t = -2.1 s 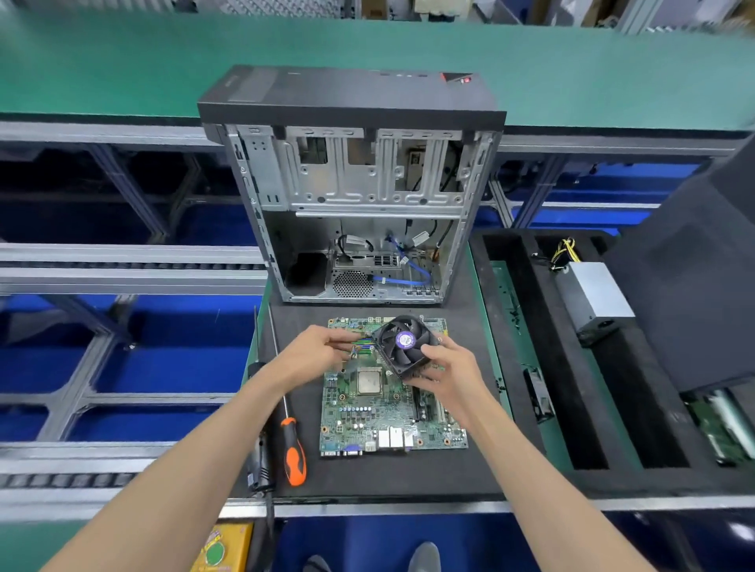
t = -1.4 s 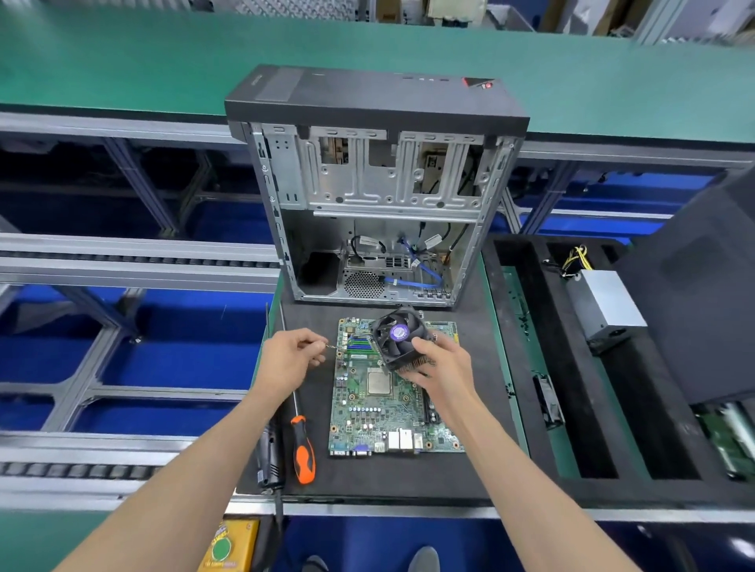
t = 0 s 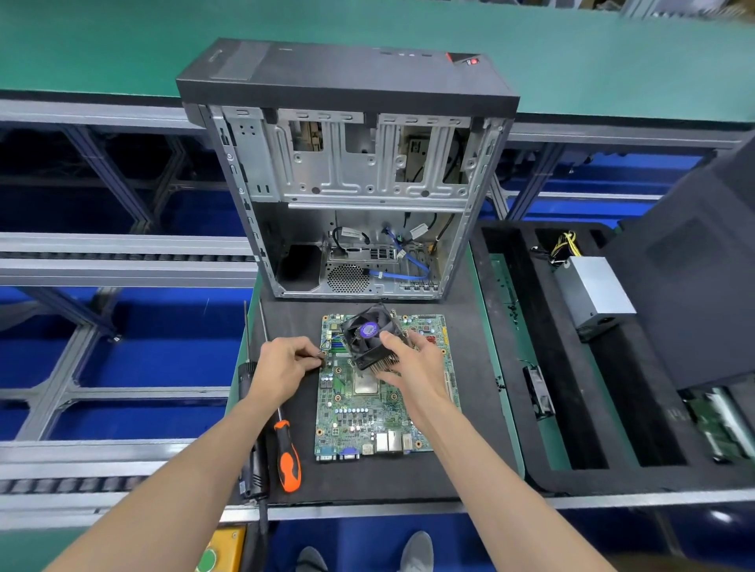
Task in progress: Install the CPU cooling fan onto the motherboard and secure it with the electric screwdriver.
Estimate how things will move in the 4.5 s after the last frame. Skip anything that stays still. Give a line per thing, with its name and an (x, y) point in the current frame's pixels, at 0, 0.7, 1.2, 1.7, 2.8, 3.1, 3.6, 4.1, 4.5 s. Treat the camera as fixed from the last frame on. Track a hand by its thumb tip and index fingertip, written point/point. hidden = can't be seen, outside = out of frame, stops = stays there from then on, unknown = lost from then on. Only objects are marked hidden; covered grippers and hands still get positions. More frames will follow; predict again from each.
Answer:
black CPU cooling fan: (372, 335) (371, 343) (368, 371) (363, 370) (370, 373) (371, 373) (369, 374) stops
left hand: (315, 365)/(319, 362) (315, 361)/(320, 361) (327, 368)/(343, 331) (361, 402)/(362, 334) (363, 406)/(368, 337) (365, 407)/(369, 336) (362, 408)/(367, 335) stops
right hand: (378, 334)/(396, 331) (380, 348)/(391, 339) (375, 385)/(389, 366) (402, 365)/(400, 367) (393, 361)/(393, 348) (393, 361)/(392, 351) (379, 372)/(381, 336) (376, 404)/(374, 338) (373, 402)/(373, 340)

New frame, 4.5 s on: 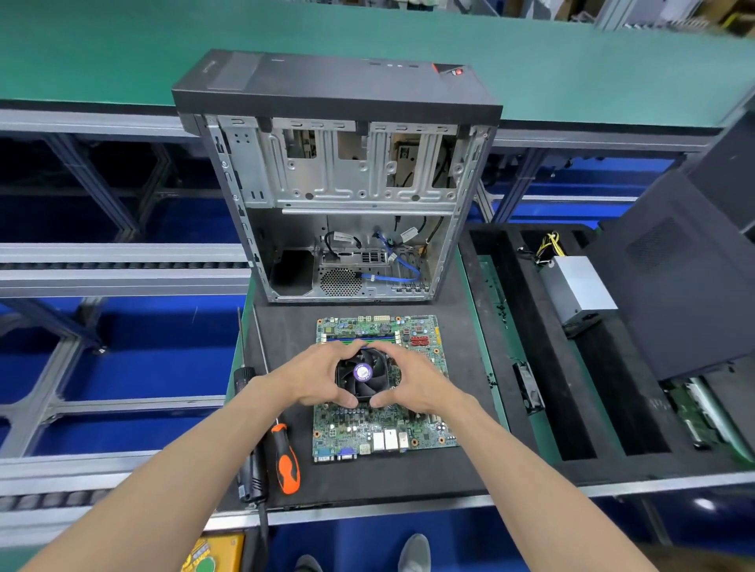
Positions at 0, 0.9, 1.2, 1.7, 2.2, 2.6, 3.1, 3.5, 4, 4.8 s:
black CPU cooling fan: (362, 375) (349, 385) (356, 391) (356, 391) (356, 391) (368, 377) (373, 376) (370, 377) (372, 379) (364, 376)
black corded electric screwdriver: (249, 440) (252, 442) (244, 437) (269, 388) (398, 252) (426, 288) (451, 309) (436, 315) (424, 316) (423, 266)
left hand: (356, 403)/(357, 337) (259, 390)/(236, 388) (259, 383)/(235, 384) (261, 341)/(237, 362) (397, 335)/(399, 322) (375, 383)/(393, 351) (377, 398)/(389, 385) (378, 396)/(393, 385) (379, 397)/(392, 383) (357, 387)/(361, 337)
right hand: (370, 402)/(368, 341) (347, 401)/(335, 346) (303, 418)/(279, 382) (256, 388)/(243, 362) (345, 211)/(380, 227) (430, 238)/(417, 214) (413, 271)/(424, 292) (405, 289)/(411, 303) (390, 323)/(381, 311) (389, 278)/(383, 264)

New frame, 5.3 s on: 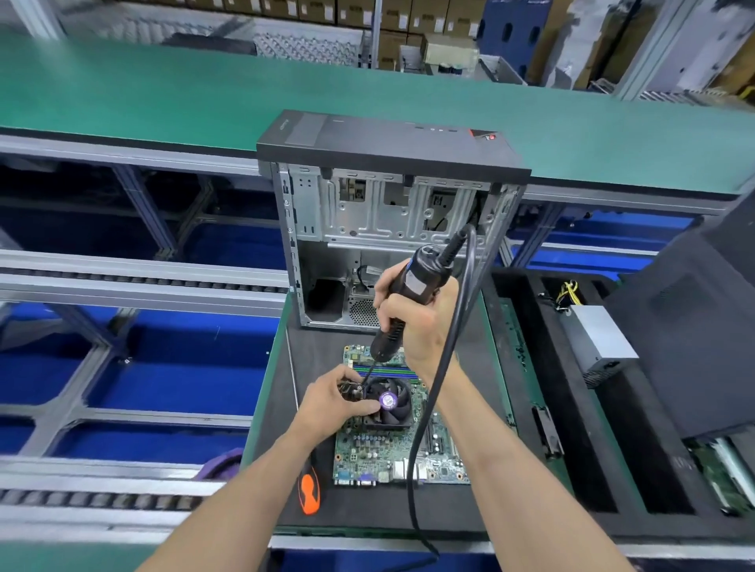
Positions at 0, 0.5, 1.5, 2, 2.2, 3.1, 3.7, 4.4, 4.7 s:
black corded electric screwdriver: (408, 304) (396, 301) (354, 297) (377, 291) (374, 290) (375, 294) (397, 327) (362, 334) (357, 328)
left hand: (382, 402)/(360, 384) (380, 399)/(359, 383) (378, 400)/(357, 384) (377, 399)/(353, 385) (376, 399)/(353, 386) (377, 400)/(350, 385) (349, 421)/(356, 414) (348, 420)/(352, 423) (343, 417)/(351, 423)
right hand: (381, 308)/(378, 293) (369, 305)/(365, 290) (334, 310)/(330, 296) (353, 307)/(346, 289) (349, 305)/(345, 294) (353, 313)/(343, 291) (367, 343)/(359, 321) (343, 361)/(328, 336) (337, 352)/(328, 333)

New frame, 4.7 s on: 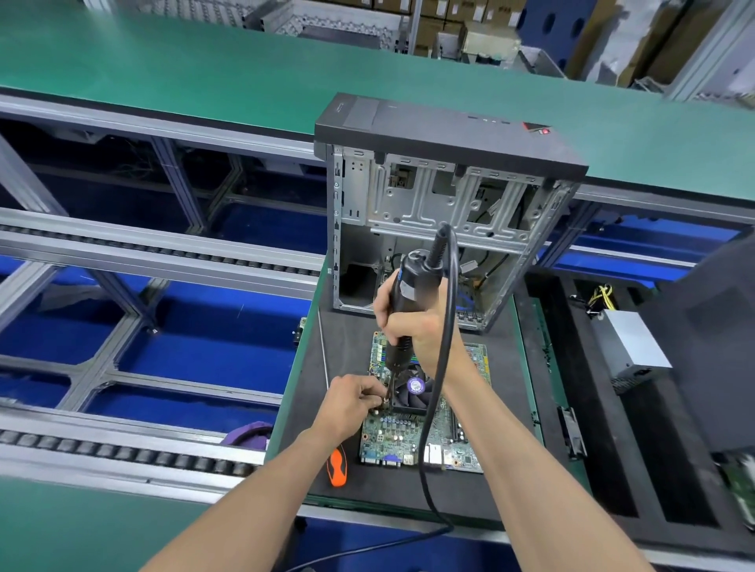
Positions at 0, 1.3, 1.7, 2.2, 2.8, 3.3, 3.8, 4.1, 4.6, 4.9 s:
black corded electric screwdriver: (409, 309) hidden (497, 290) (503, 291) (512, 293) (498, 284) (511, 288) (503, 288) stops
left hand: (374, 398)/(383, 403) (446, 404)/(444, 371) stops

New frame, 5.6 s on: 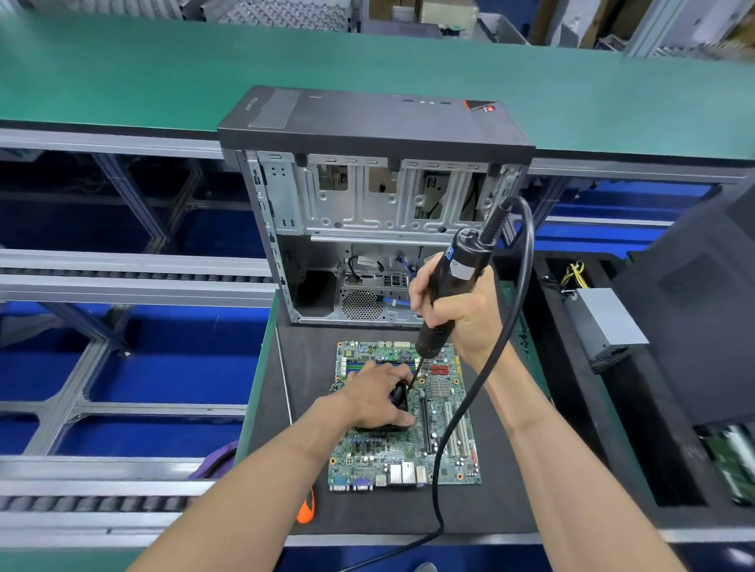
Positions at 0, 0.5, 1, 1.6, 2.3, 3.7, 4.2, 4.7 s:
black corded electric screwdriver: (451, 291) (448, 294) (457, 304) (386, 334) (369, 334) hidden hidden (328, 334)
left hand: (412, 415)/(408, 384) (412, 417)/(407, 386) (406, 417)/(396, 371) (351, 427)/(352, 420) (352, 424)/(353, 422) (350, 430)/(348, 423) (346, 431)/(347, 424) (341, 424)/(348, 420)
right hand: (426, 316)/(416, 294) (423, 321)/(416, 298) (425, 332)/(409, 296) (357, 367)/(343, 335) (343, 369)/(330, 339) unknown

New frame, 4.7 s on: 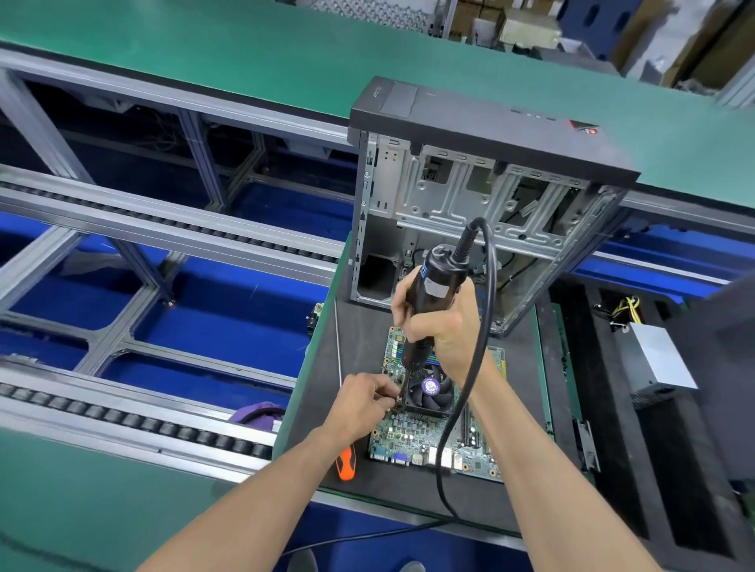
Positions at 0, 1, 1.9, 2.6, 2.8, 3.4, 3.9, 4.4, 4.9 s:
black corded electric screwdriver: (431, 304) (462, 279) (429, 273) (439, 274) (472, 280) (571, 334) (549, 338) (551, 339) (524, 324)
left hand: (390, 398)/(398, 396) (404, 369)/(399, 366) (400, 370)/(393, 372) (399, 367)/(393, 372) (400, 366)/(411, 356) (448, 399)/(463, 409) stops
right hand: (408, 335)/(395, 308) (432, 297)/(439, 273) (408, 297)/(406, 277) (415, 296)/(408, 270) (444, 302)/(435, 270) (531, 348)/(530, 321) (517, 360)/(513, 332) (516, 366)/(507, 336) (498, 353)/(480, 320)

